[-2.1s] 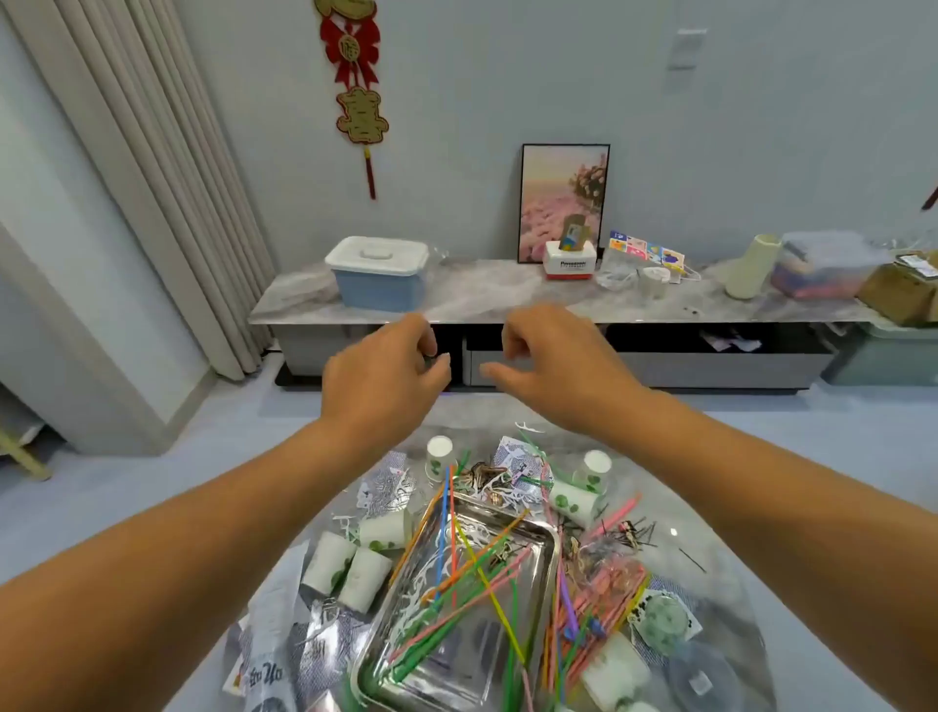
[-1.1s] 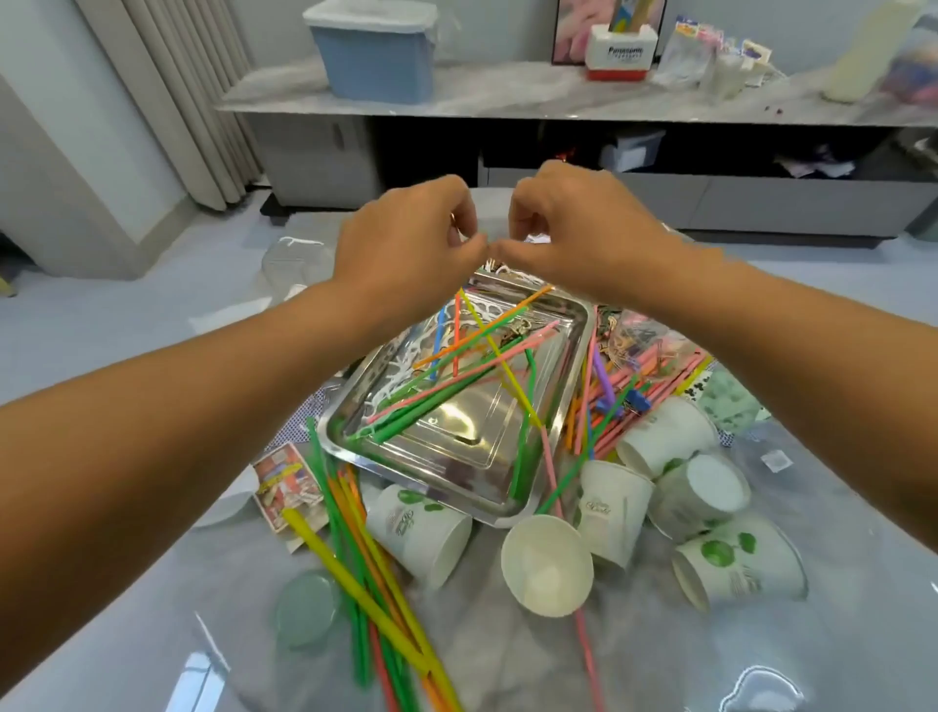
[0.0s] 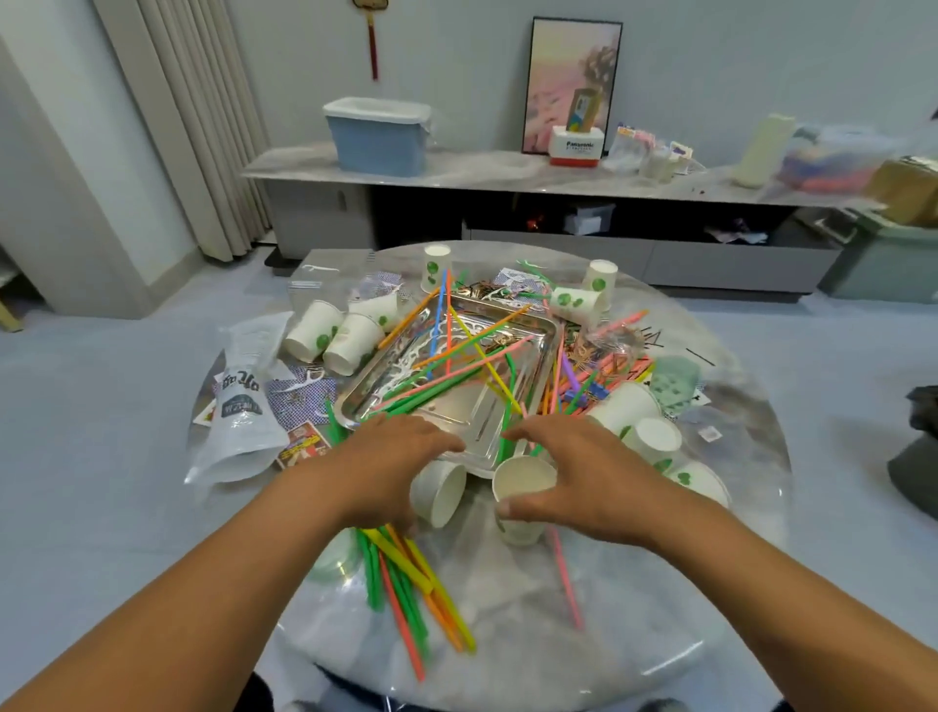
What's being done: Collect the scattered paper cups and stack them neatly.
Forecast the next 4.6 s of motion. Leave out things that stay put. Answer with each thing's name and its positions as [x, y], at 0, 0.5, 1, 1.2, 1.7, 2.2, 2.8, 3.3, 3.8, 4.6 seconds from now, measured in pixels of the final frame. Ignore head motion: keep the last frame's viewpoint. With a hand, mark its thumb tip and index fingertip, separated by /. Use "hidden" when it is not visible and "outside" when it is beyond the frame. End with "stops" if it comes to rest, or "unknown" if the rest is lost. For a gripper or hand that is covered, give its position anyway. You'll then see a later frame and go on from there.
white paper cup with green leaf print: [431, 489] [448, 487] [497, 460] [493, 453] [489, 561] [501, 563] [498, 520] [485, 483] [484, 448] [497, 482]
white paper cup with green leaf print: [523, 498] [520, 487] [513, 411] [499, 403] [518, 574] [525, 570] [526, 468] hidden hidden hidden
white paper cup with green leaf print: [575, 477] [575, 477] [575, 477] [575, 477] [570, 472] [565, 468] [563, 435] [511, 394] [489, 393] [499, 423]
white paper cup with green leaf print: [652, 443] [652, 443] [652, 443] [652, 443] [652, 443] [652, 443] [652, 443] [652, 443] [652, 443] [557, 388]
left hand: [417, 532]/[468, 438] [449, 512]/[494, 443] [529, 457]/[518, 359] [524, 444]/[491, 341] [496, 473]/[509, 433] [510, 604]/[552, 511] [546, 506]/[528, 440] [527, 459]/[525, 408] [527, 436]/[490, 347] [539, 460]/[495, 376]
right hand: [498, 504]/[502, 433] [522, 509]/[500, 426] [500, 423]/[506, 360] [532, 396]/[538, 353] [538, 446]/[541, 447] [546, 493]/[552, 427] [540, 417]/[561, 401] [498, 415]/[508, 342] [588, 360]/[593, 340] [583, 371]/[580, 376]

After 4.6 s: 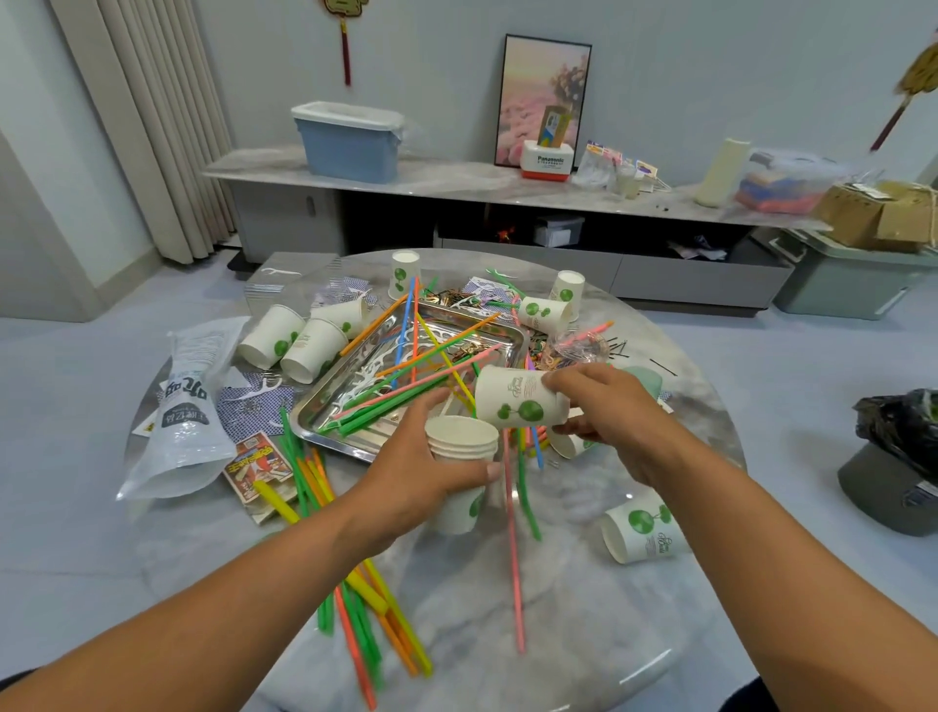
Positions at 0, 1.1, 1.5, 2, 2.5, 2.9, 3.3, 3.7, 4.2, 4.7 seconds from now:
white paper cup with green leaf print: [459, 495] [460, 460] [465, 474] [453, 475] [455, 483] [456, 475] [454, 473] [451, 466] [453, 418] [450, 372]
white paper cup with green leaf print: [520, 398] [466, 406] [482, 427] hidden hidden hidden hidden hidden hidden hidden
white paper cup with green leaf print: [570, 439] [587, 444] [546, 390] [463, 402] [465, 416] [473, 437] [473, 442] hidden hidden hidden
white paper cup with green leaf print: [643, 529] [643, 529] [643, 529] [643, 529] [583, 480] [561, 476] [528, 412] [463, 418] [446, 339] [454, 291]
left hand: [501, 472]/[458, 385] [493, 456]/[451, 364] [497, 479]/[476, 399] [486, 452]/[458, 375] [488, 463]/[461, 394] [483, 492]/[460, 403] [480, 494]/[464, 409] [491, 462]/[479, 407] [433, 346]/[457, 358] [327, 341]/[306, 320]
right hand: [546, 380]/[544, 386] [588, 413]/[605, 389] [570, 365]/[555, 368] [505, 384]/[481, 381] [587, 489]/[560, 448] [566, 498]/[547, 444] [542, 444]/[532, 395] [459, 467]/[434, 388] [423, 423]/[464, 331] [426, 370]/[487, 292]

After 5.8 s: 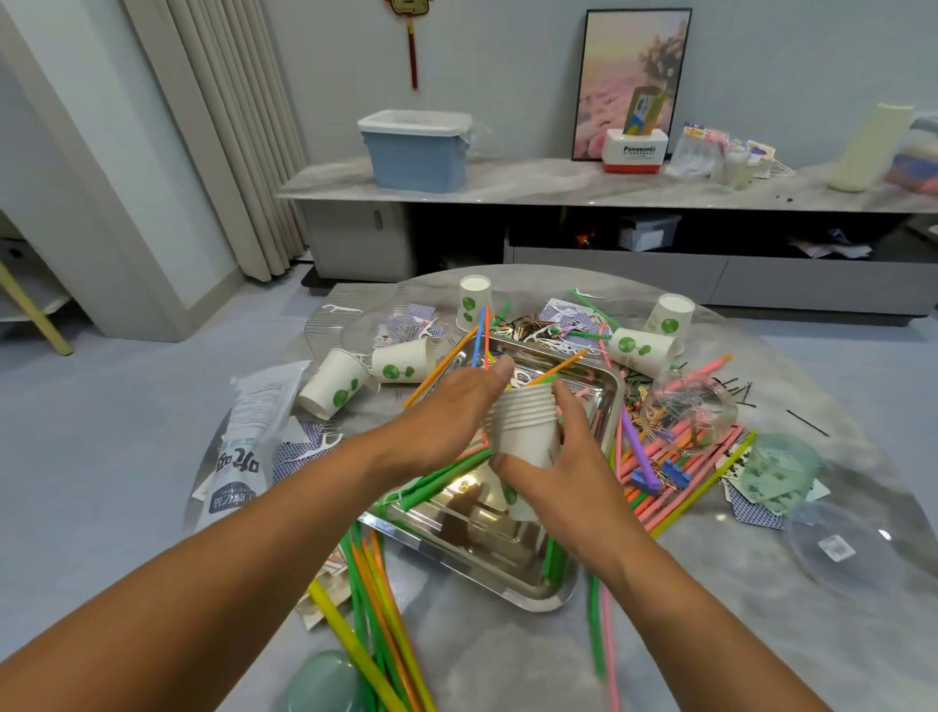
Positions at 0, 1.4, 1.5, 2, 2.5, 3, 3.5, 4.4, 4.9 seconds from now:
white paper cup with green leaf print: [526, 465] [517, 480] [518, 479] [544, 445] [582, 382] [624, 399] [612, 393] [567, 446] [532, 381]
white paper cup with green leaf print: [333, 383] [470, 379] [463, 382] [496, 416] hidden hidden hidden hidden hidden
white paper cup with green leaf print: [402, 361] [402, 361] [402, 361] [402, 361] [402, 361] [421, 351] [471, 310] hidden hidden
left hand: [507, 353]/[525, 384] [504, 393]/[471, 385] [496, 384]/[476, 395] [494, 376]/[514, 393] [513, 381]/[544, 408] [395, 367]/[430, 309] [475, 340]/[473, 283] [572, 480]/[626, 412] [579, 394]/[537, 344]
right hand: [493, 458]/[552, 370] [485, 476]/[527, 388] [485, 468]/[520, 391] [502, 447]/[535, 381] [543, 398]/[589, 349] [594, 391]/[605, 381] [610, 377]/[592, 386] [676, 360]/[591, 420] [651, 325]/[657, 320]

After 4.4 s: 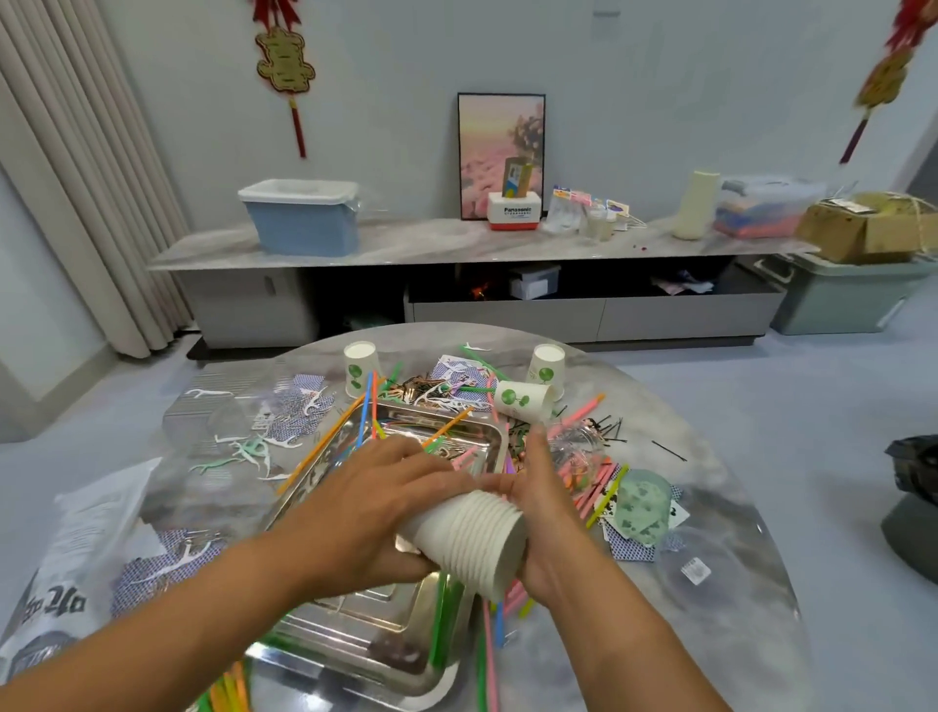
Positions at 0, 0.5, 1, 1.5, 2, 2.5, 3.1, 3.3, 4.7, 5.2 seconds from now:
white paper cup with green leaf print: [434, 520] [388, 447] [395, 396] [381, 378] [371, 372] [338, 389] [253, 381] [229, 379] [522, 667] [770, 426]
white paper cup with green leaf print: [523, 399] [523, 399] [521, 401] [449, 359] [428, 360] [344, 343] [260, 322] [254, 318] hidden hidden
white paper cup with green leaf print: [545, 368] [545, 368] [545, 368] [545, 368] [545, 368] [539, 372] [341, 336] [352, 367] hidden hidden
left hand: [440, 556]/[483, 478] [442, 464]/[404, 416] [431, 428]/[402, 373] [418, 414]/[395, 360] [407, 409]/[388, 353] [376, 387]/[337, 355] [299, 360]/[255, 340] [289, 359]/[248, 335] [426, 449]/[404, 452] [500, 488]/[459, 430]
right hand: [527, 419]/[462, 486] [509, 385]/[516, 379] [539, 377]/[543, 377] [479, 352]/[462, 340] [448, 336]/[424, 328] [524, 364]/[538, 338] [327, 326]/[324, 300] [342, 363]/[341, 340] [484, 500]/[534, 466] [715, 369]/[730, 389]

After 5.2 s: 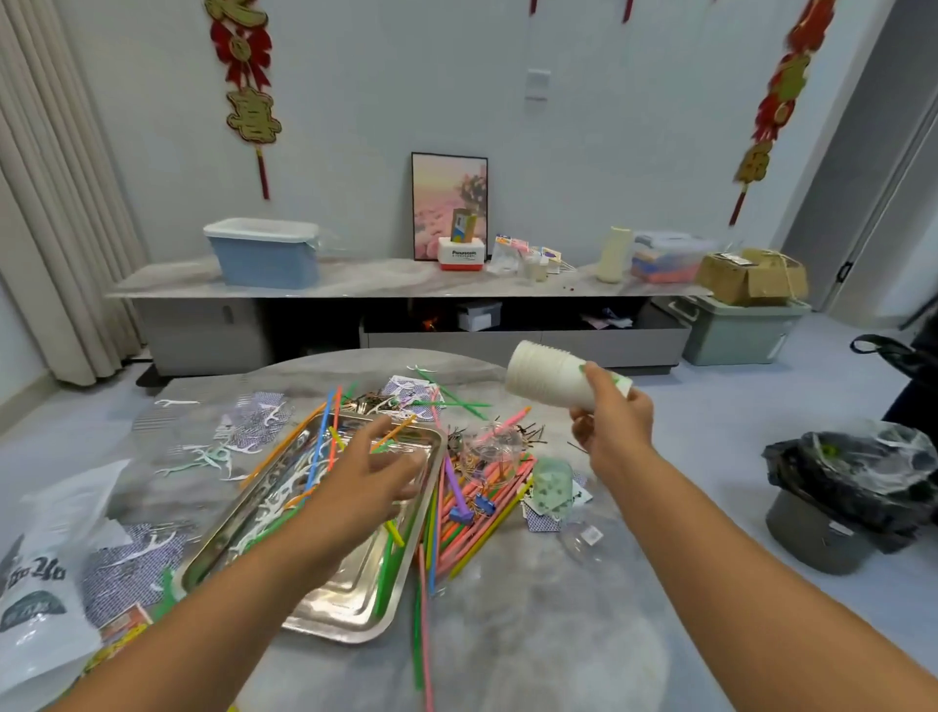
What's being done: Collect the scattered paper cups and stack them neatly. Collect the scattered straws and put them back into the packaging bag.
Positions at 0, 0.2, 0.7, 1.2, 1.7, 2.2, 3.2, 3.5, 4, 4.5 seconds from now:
white paper cup with green leaf print: [582, 383] [554, 368] [502, 372] [495, 365] [507, 363] stops
bunch of colorful plastic straws: [345, 490] [345, 490] [345, 490] [345, 490] [345, 490] [318, 506] [323, 492] [316, 486] [317, 484] [330, 487]
green plastic straws: [451, 398] [451, 398] [451, 398] [451, 398] [451, 398] [451, 398] [443, 390] [438, 370] [434, 406] [433, 428]
left hand: [425, 445]/[398, 412] [380, 452]/[359, 417] [374, 435]/[362, 401] [359, 433]/[352, 401] [358, 427]/[349, 396] [337, 496]/[337, 433] [327, 484]/[327, 471] [311, 487]/[317, 469] [321, 477]/[317, 484] [333, 477]/[330, 486]
right hand: [585, 368]/[602, 385] [553, 348]/[583, 356] [498, 363]/[521, 348] [487, 358]/[505, 329] [492, 357]/[510, 326] [466, 347]/[496, 325] [455, 398]/[446, 385] [442, 373]/[442, 372] [448, 441]/[455, 442] [428, 464]/[434, 462]

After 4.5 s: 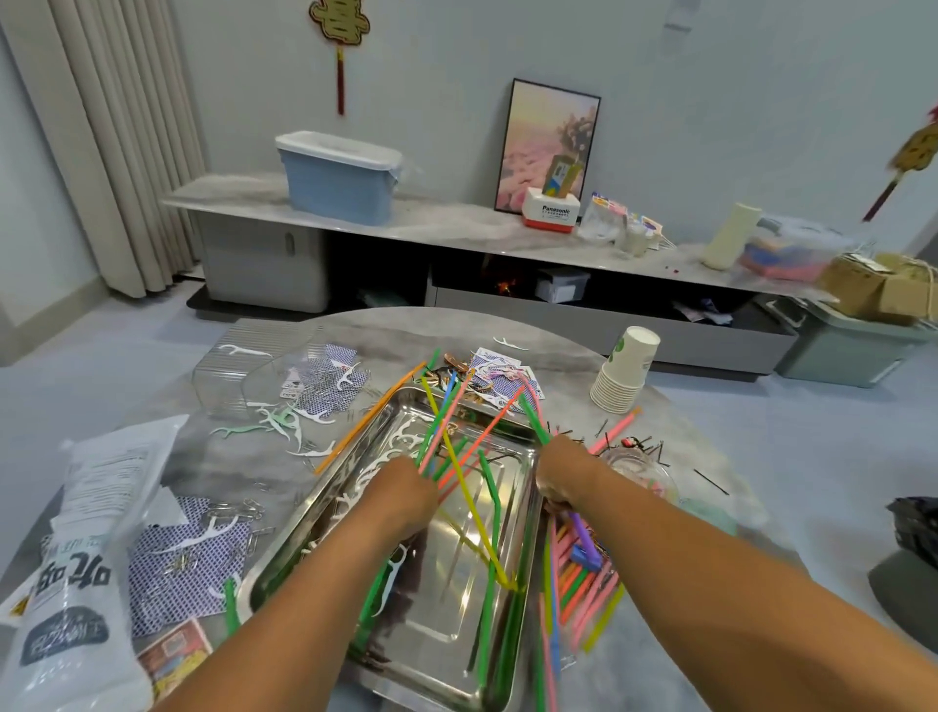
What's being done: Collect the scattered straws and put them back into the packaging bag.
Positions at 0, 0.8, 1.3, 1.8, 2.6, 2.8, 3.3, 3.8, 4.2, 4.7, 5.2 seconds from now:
bunch of colorful plastic straws: [416, 484] [458, 501] [464, 514] [494, 493] [542, 429] [606, 447] [625, 550] [606, 462] [548, 437] [536, 444] [534, 477]
orange plastic straw: [369, 417] [369, 417] [369, 417] [369, 417] [369, 417] [369, 417] [369, 417] [369, 417] [372, 409] [390, 389] [512, 421]
green plastic straws: [539, 429] [491, 463] hidden hidden hidden hidden hidden hidden hidden hidden hidden
left hand: [425, 477]/[419, 485] [418, 502]/[424, 484] [401, 506]/[396, 481] [396, 494]/[400, 495] [505, 485]/[540, 494] [540, 609]/[516, 549] outside/[465, 703] [417, 543]/[410, 527] [337, 455]/[339, 428] [355, 426]/[362, 420] [473, 603]/[474, 603]
right hand: [535, 475]/[538, 471] [497, 504]/[494, 517] [438, 507]/[495, 480] [480, 483]/[486, 493] [511, 426]/[505, 426] [579, 440]/[569, 435] [593, 573]/[600, 543] [574, 463]/[580, 469] [513, 450]/[516, 452] [500, 450]/[501, 452] [471, 518]/[490, 500]

